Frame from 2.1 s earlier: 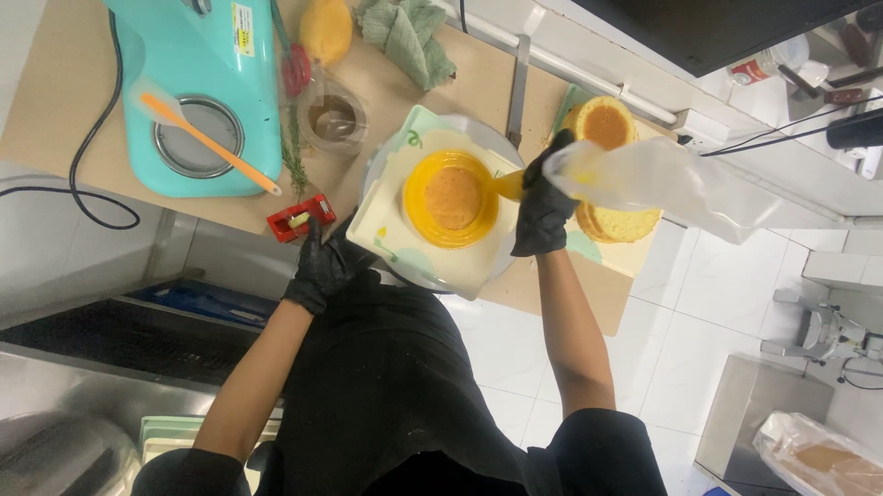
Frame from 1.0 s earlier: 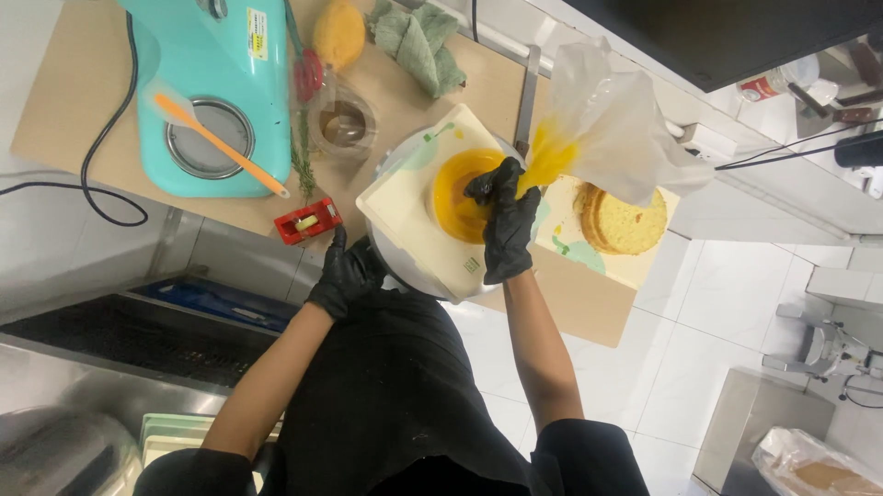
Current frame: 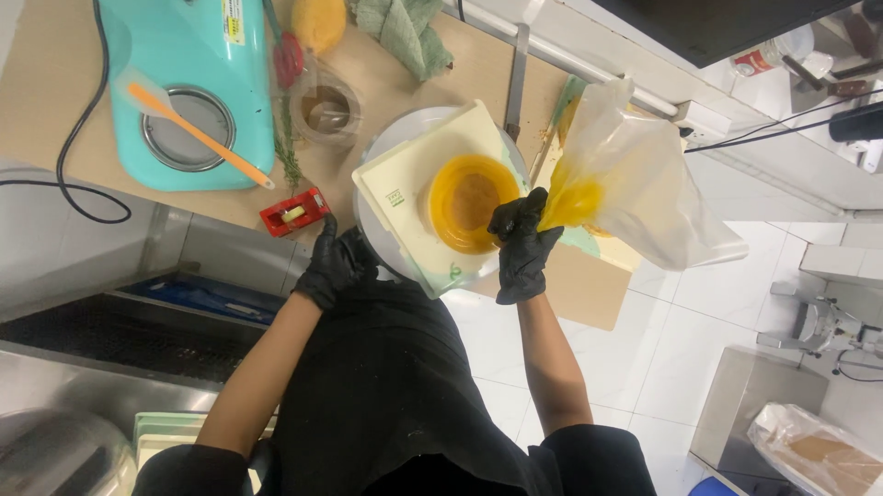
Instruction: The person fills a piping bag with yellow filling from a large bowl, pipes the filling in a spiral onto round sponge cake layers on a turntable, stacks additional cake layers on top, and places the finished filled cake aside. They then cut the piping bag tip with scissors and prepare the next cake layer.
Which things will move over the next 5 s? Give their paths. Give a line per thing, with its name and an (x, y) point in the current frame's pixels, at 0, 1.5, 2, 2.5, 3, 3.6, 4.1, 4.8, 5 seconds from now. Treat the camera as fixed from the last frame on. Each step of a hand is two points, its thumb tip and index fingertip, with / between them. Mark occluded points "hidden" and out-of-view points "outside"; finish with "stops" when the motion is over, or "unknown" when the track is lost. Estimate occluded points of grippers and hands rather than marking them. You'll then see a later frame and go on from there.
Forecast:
piping bag of yellow filling: (579, 196) (550, 191) (624, 186) (564, 152) (584, 147) (545, 141) (543, 118) (525, 142) (535, 151)
yellow filled cake on square board: (468, 203) (451, 206) (450, 202) (448, 196) (446, 192) (452, 189) (455, 186) stops
left hand: (325, 215)/(370, 222) (334, 217)/(378, 227) (320, 211)/(364, 218) (327, 216)/(377, 224) (322, 219)/(366, 230) (306, 210)/(362, 218) (326, 221)/(377, 230) (330, 222)/(376, 230) (320, 213)/(369, 225)
right hand: (533, 214)/(525, 209) (510, 199)/(508, 196) (579, 169)/(556, 190) (527, 151)/(521, 162) (537, 128)/(527, 142) (511, 156)/(508, 157) (509, 133)/(514, 121) (490, 151)/(488, 147) (503, 160)/(501, 151)

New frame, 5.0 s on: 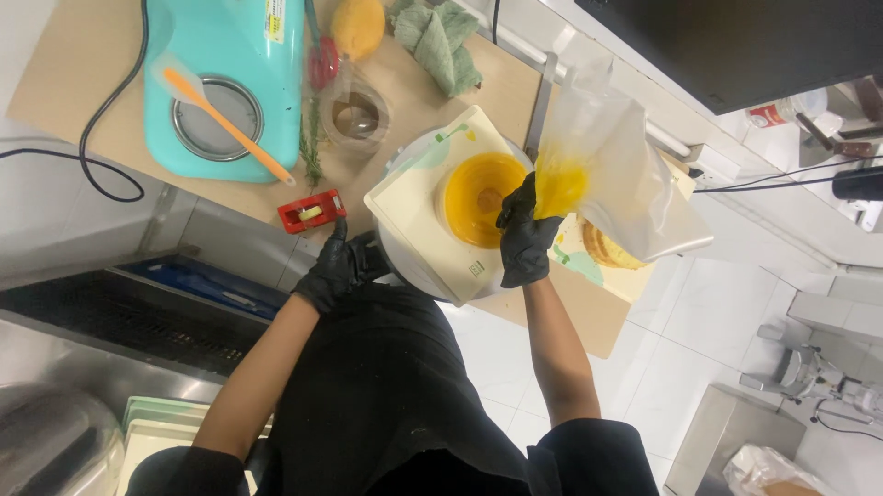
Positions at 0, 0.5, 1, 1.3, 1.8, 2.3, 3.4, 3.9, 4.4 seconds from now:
piping bag of yellow filling: (563, 182) (591, 169) (565, 188) (581, 194) (571, 196) (750, 254) (589, 240) (716, 286) (587, 327)
yellow filled cake on square board: (480, 203) (490, 209) (488, 214) (493, 216) (492, 220) (500, 229) (495, 243) (489, 238) (489, 238)
round metal turntable: (457, 214) (461, 215) (461, 217) (461, 216) (462, 217) (465, 219) (469, 222) (478, 245) (478, 245)
left hand: (338, 216)/(384, 232) (339, 223)/(387, 238) (337, 223)/(384, 238) (333, 222)/(382, 239) (337, 222)/(385, 238) (316, 211)/(368, 211) (329, 220)/(378, 228) (331, 225)/(364, 228) (376, 258)/(394, 258)
right hand: (530, 188)/(528, 178) (553, 172)/(548, 167) (528, 193)/(527, 177) (546, 194)/(542, 185) (539, 192)/(536, 182) (731, 229)/(684, 248) (530, 234)/(522, 232) (701, 274)/(665, 299) (569, 303)/(564, 298)

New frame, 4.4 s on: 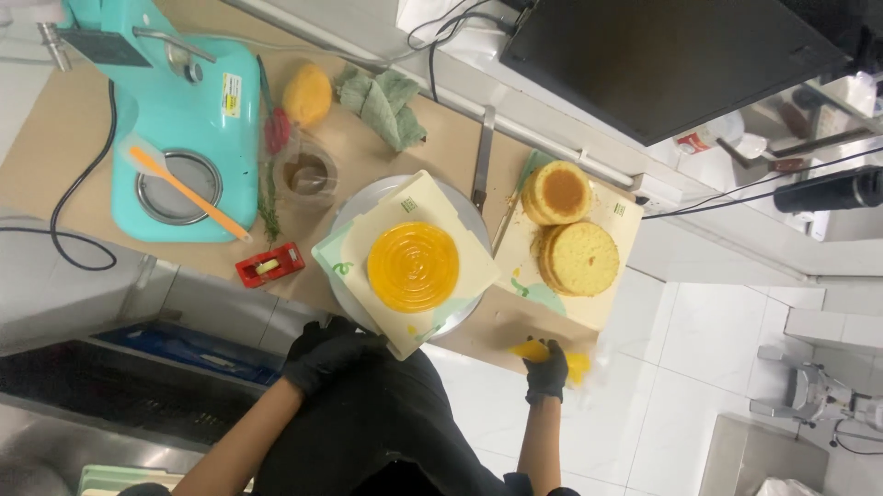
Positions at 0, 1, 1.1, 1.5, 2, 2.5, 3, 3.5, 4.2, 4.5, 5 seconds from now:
piping bag of yellow filling: (563, 361) outside stops
yellow filled cake on square board: (411, 266) (473, 215) (516, 192) (723, 150) (601, 113) (619, 138) (502, 158) (492, 192) (491, 244) (510, 246) (576, 219)
left hand: (347, 313)/(366, 311) (347, 280)/(359, 264) (352, 268)/(373, 242) (402, 151)/(433, 152) (547, 412)/(572, 298) (467, 335)/(484, 302) (408, 243)/(435, 226) (393, 235)/(399, 216) (386, 241)/(397, 218) (395, 239)/(417, 223) (452, 207)/(391, 115)
right hand: (552, 341)/(548, 337) (552, 273)/(542, 249) (599, 249)/(581, 232) (735, 217)/(683, 172) (605, 242)/(594, 218) (588, 243)/(564, 227) (507, 315)/(509, 277) (515, 293)/(511, 273) (560, 305)/(553, 284) (597, 282)/(606, 243) (600, 300)/(588, 275)

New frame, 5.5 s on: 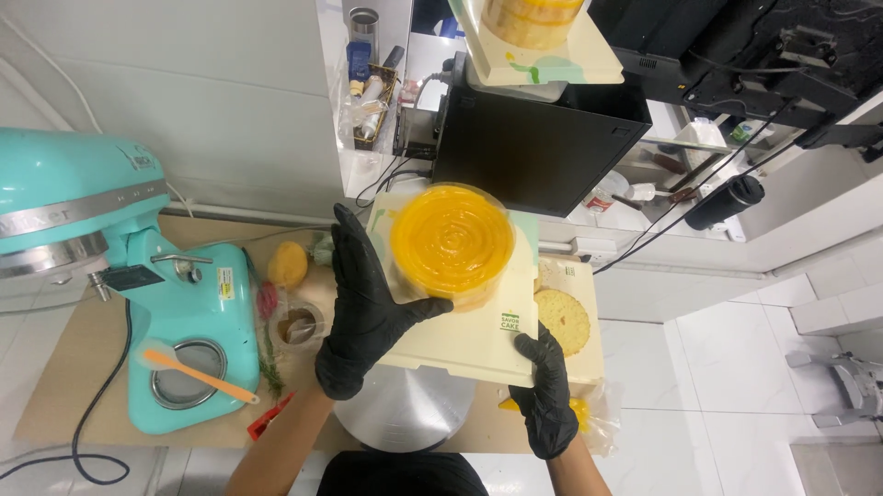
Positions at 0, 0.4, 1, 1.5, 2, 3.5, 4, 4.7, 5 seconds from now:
yellow filled cake on square board: (453, 255) (448, 250) outside outside outside hidden hidden hidden hidden
empty square cake board: hidden hidden hidden hidden hidden outside outside outside (426, 371)
left hand: (446, 308)/(343, 217) (437, 303)/(358, 218) (318, 322)/(295, 287) (306, 428)/(298, 403) unknown
right hand: (520, 340)/(508, 311) (518, 331)/(508, 303) (664, 59)/(649, 51) (650, 1)/(627, 9) outside (471, 439)/(460, 411) outside (419, 483)/(404, 468) (465, 395)/(461, 393)

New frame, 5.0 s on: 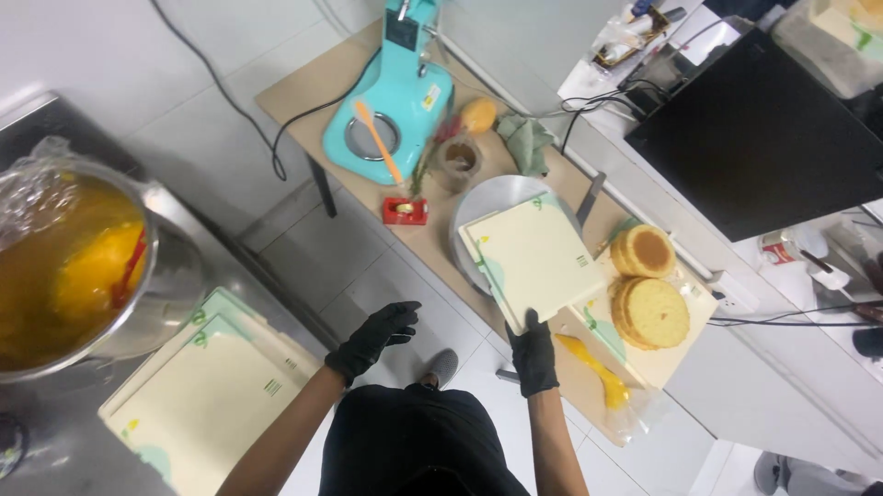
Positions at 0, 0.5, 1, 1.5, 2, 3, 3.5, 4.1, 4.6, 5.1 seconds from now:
round metal turntable: (508, 231) (508, 231) (513, 244) (501, 255) (514, 202) stops
empty square cake board: (531, 259) (534, 243) (526, 273) (514, 270) (500, 272) (507, 270) (505, 225) (521, 209) stops
roll of clear cake collar film: (459, 158) (459, 158) (459, 158) (459, 158) (438, 110) (435, 146) (452, 119) (467, 128) stops
red tape dispenser: (404, 211) (404, 211) (404, 211) (404, 211) (404, 211) (404, 211) (404, 211) (404, 184) (420, 158) (420, 158)
left hand: (406, 316)/(416, 306) (476, 275)/(469, 273) (449, 306)/(456, 302) (412, 281)/(426, 279) (426, 186)/(432, 158) (433, 206)/(462, 190) (423, 201)/(435, 176) (384, 210)/(385, 191) (461, 159)/(465, 146) (495, 234)/(507, 231)
right hand: (532, 312)/(528, 310) (542, 301)/(530, 297) (520, 346)/(506, 350) (510, 349)/(502, 354) (492, 354)/(479, 365) (498, 356)/(485, 365) (484, 312)/(478, 318) (493, 293)/(490, 300) (503, 347)/(500, 342) (518, 272)/(536, 258)

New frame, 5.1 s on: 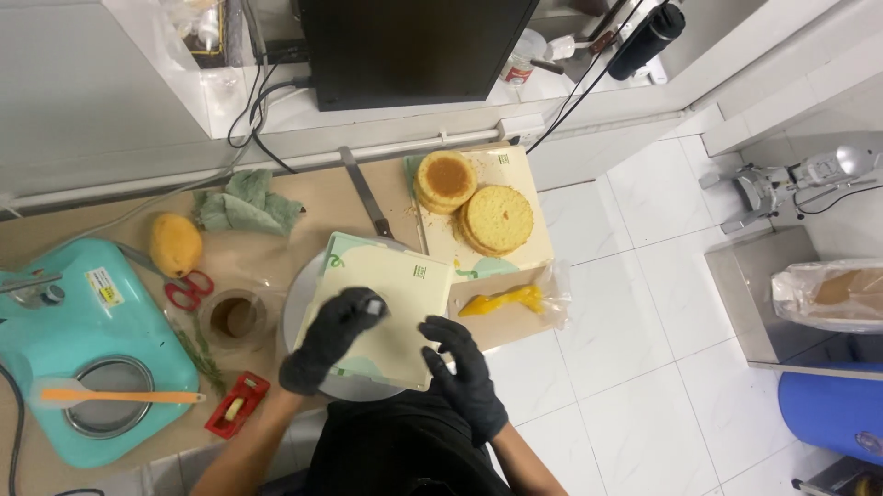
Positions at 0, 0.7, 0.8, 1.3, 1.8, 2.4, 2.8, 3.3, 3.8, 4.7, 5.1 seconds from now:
small piece of clear tape: (374, 307) (394, 331) (403, 335) (408, 354) (417, 384) (414, 391) (419, 402) (425, 400) (421, 379) (419, 379) (427, 381)
left hand: (370, 318)/(374, 303) (391, 346)/(393, 330) (394, 346)/(396, 331) (403, 362)/(408, 351) (412, 386)/(419, 381) (409, 395)/(416, 386) (413, 403)/(418, 392) (422, 403)/(425, 395) (404, 374)/(410, 387) (400, 369)/(404, 390) (401, 373)/(417, 364)
right hand: (430, 353)/(428, 328) (411, 352)/(410, 330) (410, 351)/(412, 332) (414, 371)/(413, 357) (425, 393)/(423, 370) (416, 401)/(418, 382) (424, 402)/(423, 387) (428, 416)/(421, 391) (438, 418)/(440, 385) (434, 387)/(426, 364) (428, 394)/(419, 369)

